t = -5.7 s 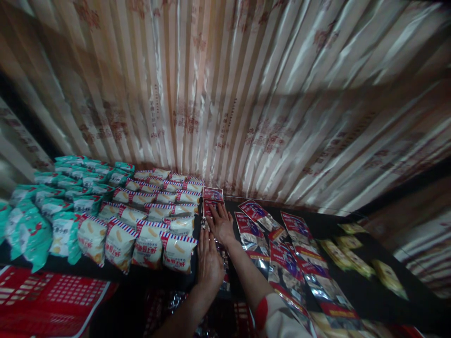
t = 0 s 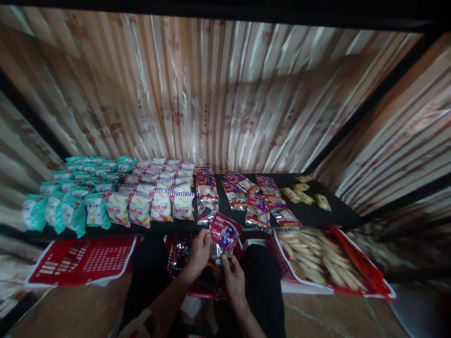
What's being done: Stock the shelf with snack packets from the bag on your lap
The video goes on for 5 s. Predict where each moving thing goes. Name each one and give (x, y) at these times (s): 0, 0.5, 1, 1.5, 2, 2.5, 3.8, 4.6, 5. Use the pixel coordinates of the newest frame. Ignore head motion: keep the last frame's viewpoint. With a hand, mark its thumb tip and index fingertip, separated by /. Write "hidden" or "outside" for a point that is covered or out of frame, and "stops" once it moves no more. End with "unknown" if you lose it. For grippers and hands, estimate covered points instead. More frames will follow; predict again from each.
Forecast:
red and silver snack packet: (223, 238) (223, 228) (219, 217) (214, 207) (211, 198) (210, 196) (211, 194) stops
left hand: (208, 235)/(211, 239) (212, 231)/(209, 218) (212, 224)/(215, 213) (212, 214)/(213, 204) (210, 206)/(210, 199) (210, 205)/(209, 198) (214, 197)/(213, 191) stops
right hand: (223, 256)/(220, 258) (228, 242)/(224, 244) (227, 226)/(227, 223) (223, 210)/(222, 205) (219, 201)/(218, 197) (218, 198)/(216, 194) (220, 199)/(215, 194) (209, 188)/(204, 187) (209, 188)/(205, 187)

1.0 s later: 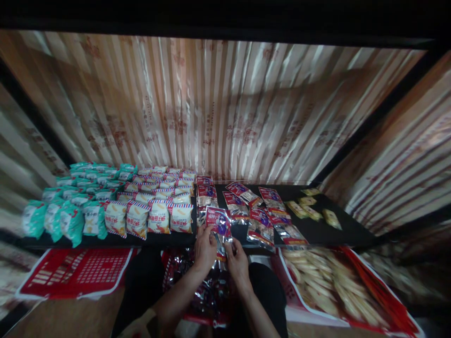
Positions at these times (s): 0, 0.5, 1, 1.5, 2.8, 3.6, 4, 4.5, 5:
red and silver snack packet: (218, 231) (214, 220) (211, 210) (209, 208) (211, 206) stops
left hand: (211, 238)/(214, 226) (211, 227)/(212, 217) (209, 219)/(209, 211) (209, 218)/(208, 210) (214, 209)/(213, 202) stops
right hand: (226, 241)/(226, 238) (222, 224)/(222, 218) (219, 213)/(218, 208) (217, 210)/(216, 206) (220, 211)/(215, 205) (209, 199)/(204, 197) (209, 199)/(205, 198) (209, 198)/(205, 197) (215, 197)/(212, 194)

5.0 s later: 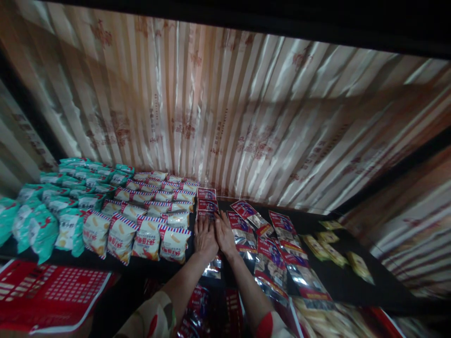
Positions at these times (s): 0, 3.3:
red and silver snack packet: (211, 225) (219, 269)
right hand: (217, 221)/(214, 214) outside

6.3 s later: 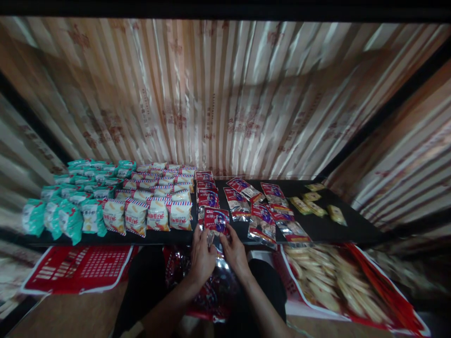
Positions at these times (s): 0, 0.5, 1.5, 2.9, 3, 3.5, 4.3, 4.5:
red and silver snack packet: (216, 233) (212, 224) (213, 221) (213, 215) stops
left hand: (210, 247)/(209, 230) (210, 242)/(213, 226) (211, 222)/(212, 213) (212, 217)/(213, 209) stops
right hand: (222, 233)/(226, 224) (218, 224)/(219, 216) (220, 224)/(218, 217) (221, 205)/(220, 199) (220, 205)/(218, 198) (219, 204)/(215, 197) (213, 206)/(207, 202) (213, 204)/(208, 199)

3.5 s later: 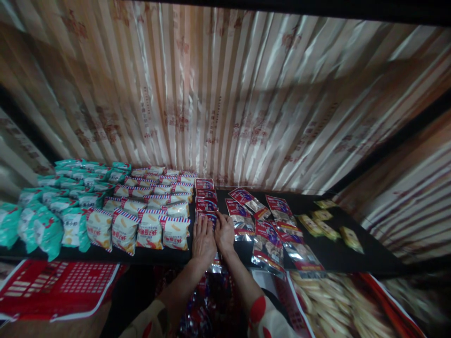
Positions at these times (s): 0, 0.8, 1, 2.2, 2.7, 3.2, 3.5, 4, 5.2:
right hand: (219, 220)/(215, 211) (213, 221)/(206, 215) (213, 219)/(207, 211) (198, 210)/(198, 202) (195, 205)/(198, 194) (195, 198)/(199, 190) (195, 198)/(199, 190) (196, 197)/(198, 190) (223, 225)/(220, 217)

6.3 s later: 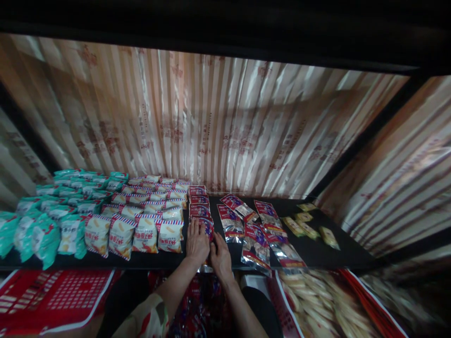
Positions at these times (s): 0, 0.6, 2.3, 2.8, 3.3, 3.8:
left hand: (204, 235)/(203, 224) (210, 297)/(217, 282) unknown
right hand: (213, 244)/(213, 234) (220, 276)/(217, 262) unknown

